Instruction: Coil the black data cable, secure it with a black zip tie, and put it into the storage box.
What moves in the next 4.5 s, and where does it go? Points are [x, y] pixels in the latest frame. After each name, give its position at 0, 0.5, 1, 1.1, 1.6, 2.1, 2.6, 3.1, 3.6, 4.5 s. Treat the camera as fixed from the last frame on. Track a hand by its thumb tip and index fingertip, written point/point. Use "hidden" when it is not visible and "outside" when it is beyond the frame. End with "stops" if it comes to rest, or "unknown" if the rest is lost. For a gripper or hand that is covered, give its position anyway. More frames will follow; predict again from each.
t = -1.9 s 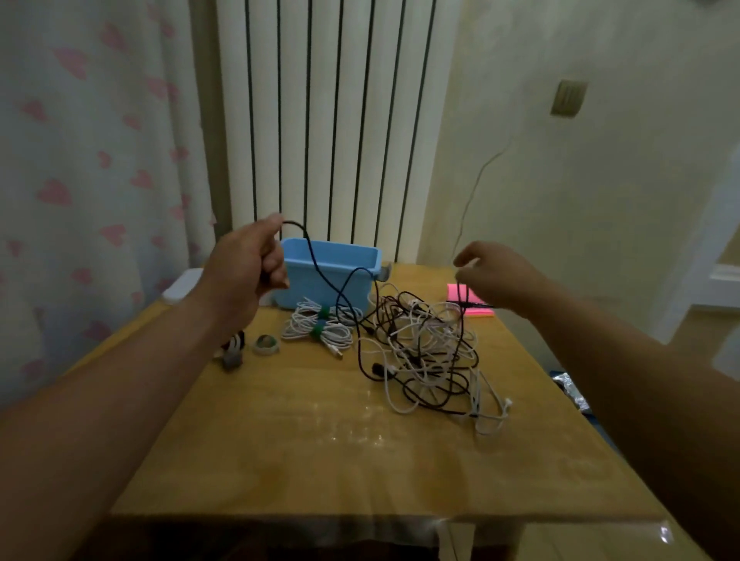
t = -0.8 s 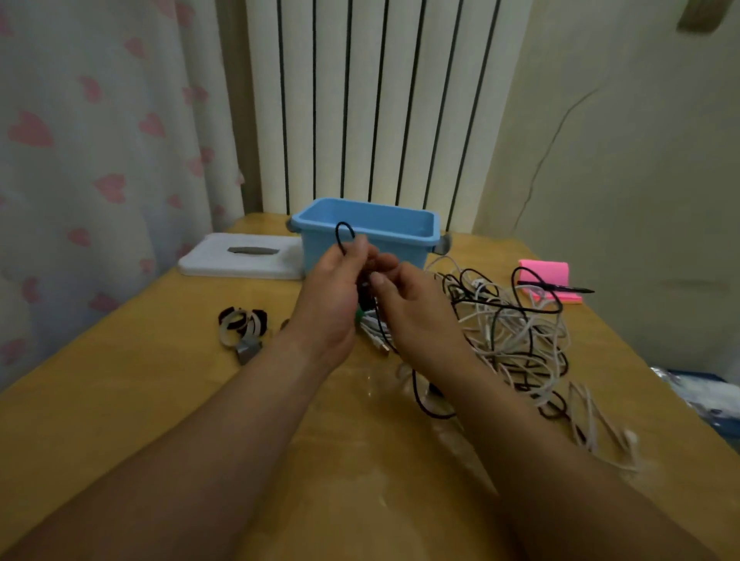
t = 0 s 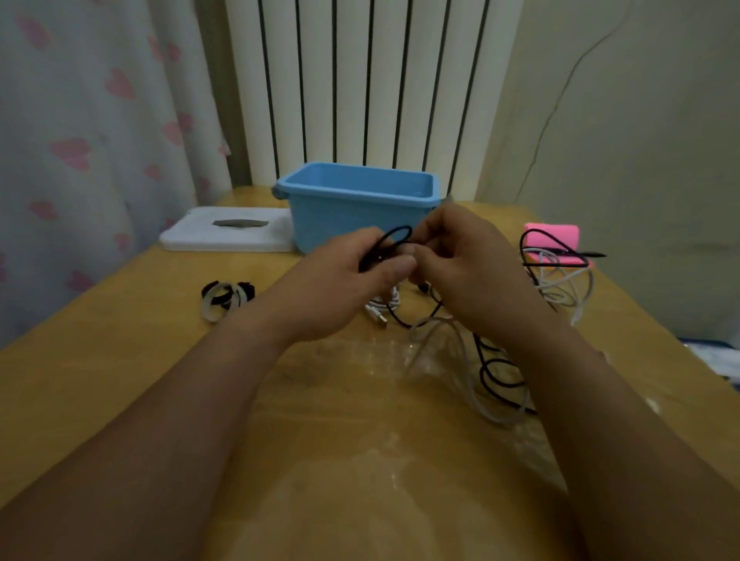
black data cable: [387, 245] [348, 185] [363, 221] [356, 230] [295, 207] [303, 193] [406, 273] [382, 244] [279, 202] [375, 273]
left hand: [408, 257]/[405, 263] [301, 183]/[322, 210] [367, 222]/[383, 235] [357, 212]/[374, 226] [299, 170]/[322, 205] [336, 184]/[339, 202] [419, 282]/[417, 286] [406, 250]/[407, 270] [297, 170]/[314, 188] [392, 223]/[414, 233]
right hand: [406, 249]/[414, 244] [411, 246]/[412, 257] [371, 286]/[377, 288] [370, 290]/[375, 291] [390, 301]/[399, 304] [413, 283]/[410, 292] [419, 269]/[418, 283] [421, 276]/[421, 269] [447, 278]/[441, 283] [381, 258]/[375, 257]

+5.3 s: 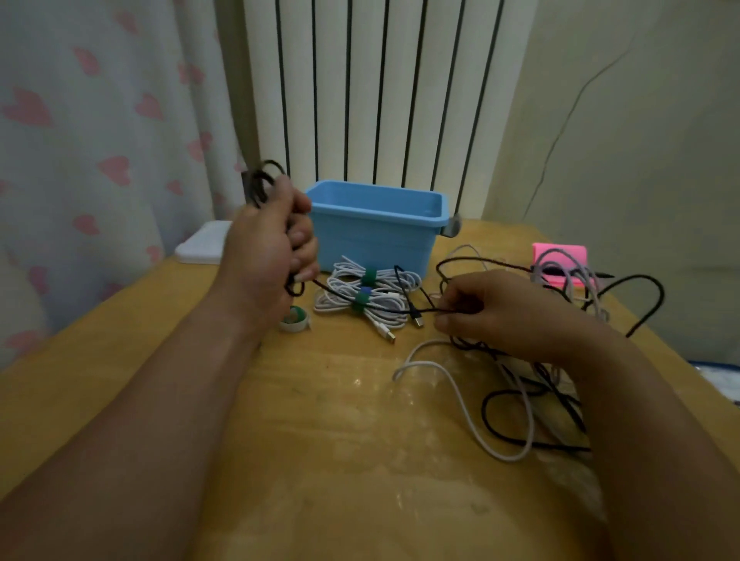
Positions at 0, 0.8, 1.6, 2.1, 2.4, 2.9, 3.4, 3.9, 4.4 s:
black data cable: [271, 208] [403, 267] [308, 217] [368, 247] [343, 254] [282, 204] [414, 290] [409, 280] [298, 215]
left hand: [283, 181]/[306, 209] [426, 275]/[421, 305] [336, 211]/[338, 249] [386, 235]/[411, 260] [331, 207]/[359, 240] [321, 186]/[324, 220] [430, 301]/[424, 303] [434, 281]/[433, 304] [344, 202]/[334, 228]
right hand: [436, 320]/[443, 320] [445, 240]/[442, 238] [430, 265]/[428, 280] [392, 284]/[389, 298] [395, 294]/[398, 287] [425, 302]/[427, 306] [433, 292]/[427, 298] [440, 279]/[427, 278] [433, 259]/[437, 298]

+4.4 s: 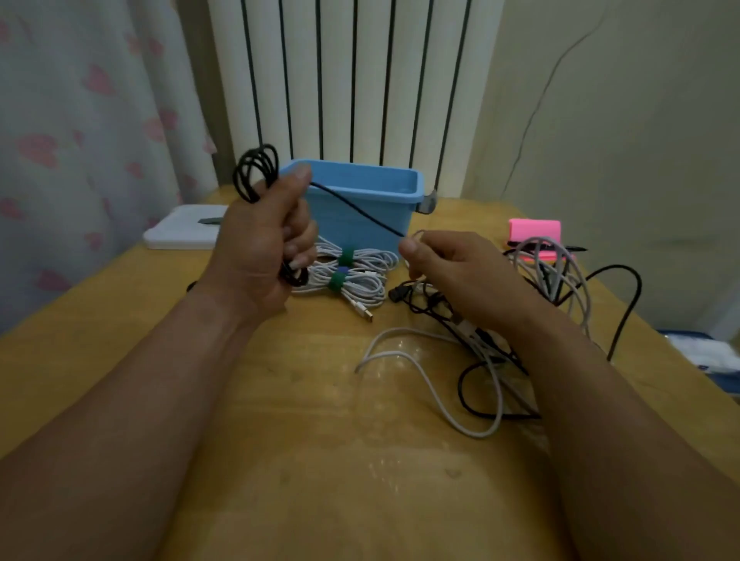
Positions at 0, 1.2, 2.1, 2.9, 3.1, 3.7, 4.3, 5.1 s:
black data cable: [264, 191] [347, 238] [387, 265] [141, 152] [116, 137] [95, 201] [153, 200] [374, 223]
black cable tie strap: [192, 286] [192, 286] [192, 286] [192, 286] [192, 286] [192, 286] [260, 202] [361, 240]
left hand: [312, 177]/[301, 204] [385, 247]/[386, 252] [400, 279]/[396, 242] [161, 155]/[174, 174] [143, 152]/[150, 177] [122, 210]/[137, 224] [168, 206]/[185, 235] [380, 261]/[395, 252]
right hand: [406, 234]/[411, 274] [394, 248]/[389, 251] [384, 239]/[386, 257] [295, 268]/[298, 273] [279, 273]/[277, 279] [192, 252]/[202, 259] [265, 188]/[268, 199] [372, 237]/[374, 255]

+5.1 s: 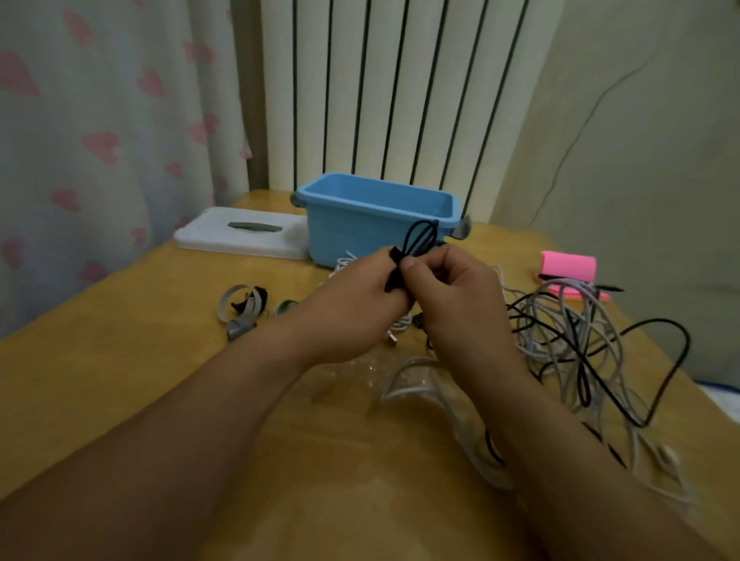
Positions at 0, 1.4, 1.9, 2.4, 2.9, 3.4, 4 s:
black data cable: [410, 246] [373, 239] [368, 246] [397, 260] [394, 258] [397, 250] [396, 270]
left hand: [413, 286]/[429, 277] [383, 232]/[394, 256] [387, 229]/[391, 260] [405, 270]/[398, 271] [399, 261]/[394, 286] [387, 234]/[395, 275] [388, 242]/[394, 273]
right hand: [407, 261]/[408, 280] [407, 259]/[398, 251] [413, 262]/[403, 253] [412, 260]/[405, 280] [413, 263]/[404, 278] [411, 259]/[405, 266] [414, 258]/[405, 266]

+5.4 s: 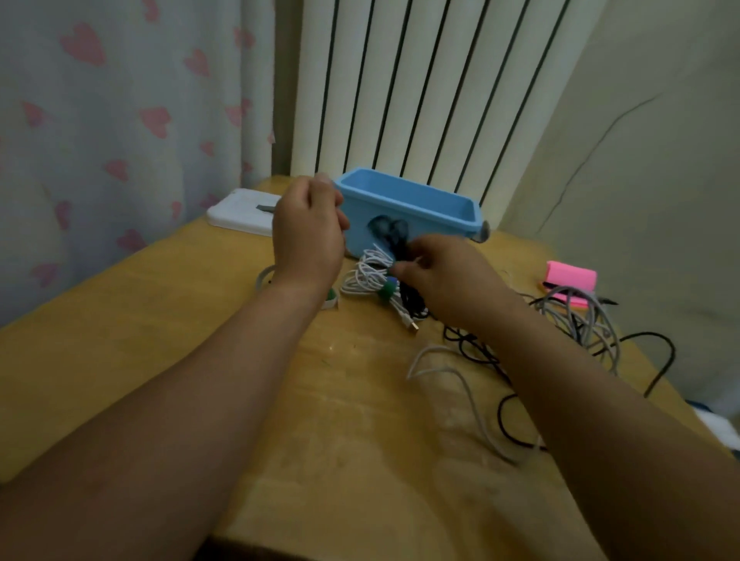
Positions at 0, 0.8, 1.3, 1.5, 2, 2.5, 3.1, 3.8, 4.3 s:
black data cable: [401, 254] [473, 336] stops
black cable tie strap: [402, 254] [404, 293] [405, 317] stops
black data cable: [555, 347] [555, 347] [565, 383] [566, 378] [540, 353] [536, 373] [559, 373] [634, 251] [567, 344]
tangled white cables: [572, 324] [572, 324] [610, 392] [627, 359] [624, 360] [620, 392] [611, 384] [723, 251] [649, 345]
left hand: [320, 178]/[341, 200] [424, 254]/[416, 278] [506, 445]/[477, 424] [503, 361]/[473, 377] [436, 225]/[437, 245] [457, 331]/[492, 301] [516, 394]/[516, 394] [581, 299]/[568, 310] [558, 301]/[556, 328]
right hand: [394, 263]/[401, 262] [460, 261]/[455, 262] [595, 334]/[578, 336] [565, 341]/[563, 371] [498, 372]/[494, 377] [636, 430]/[617, 414] [652, 454]/[644, 453] outside [582, 363]/[580, 338]

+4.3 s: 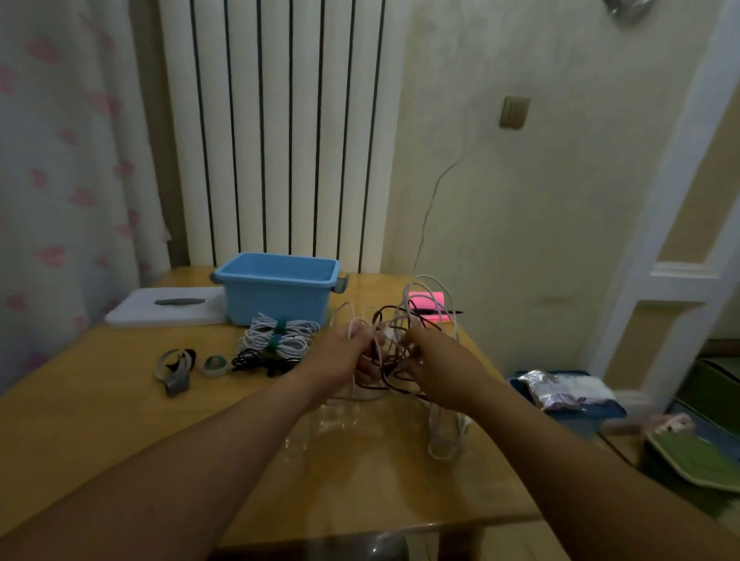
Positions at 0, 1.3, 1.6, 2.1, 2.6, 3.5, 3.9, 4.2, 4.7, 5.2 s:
black data cable: [393, 353] [392, 367] [391, 360] [362, 353] [358, 338] [341, 355] [337, 370] [332, 377] [328, 389] [310, 370]
tangled white cables: [405, 341] [394, 368] stops
left hand: [370, 326]/[378, 344] [338, 255]/[349, 240] [325, 322]/[316, 332] [334, 229]/[329, 253] [316, 186]/[320, 211] [352, 266]/[359, 263] [366, 306]/[352, 229] [342, 298]/[324, 231] [318, 318]/[325, 327] [238, 266]/[247, 280]
right hand: [400, 363]/[399, 346] [415, 261]/[419, 275] [429, 296]/[427, 309] [383, 267]/[372, 267] [361, 299]/[356, 304] [349, 253]/[343, 259] [346, 256]/[340, 263] [330, 267]/[322, 272] [298, 263]/[300, 275] [278, 336]/[281, 345]

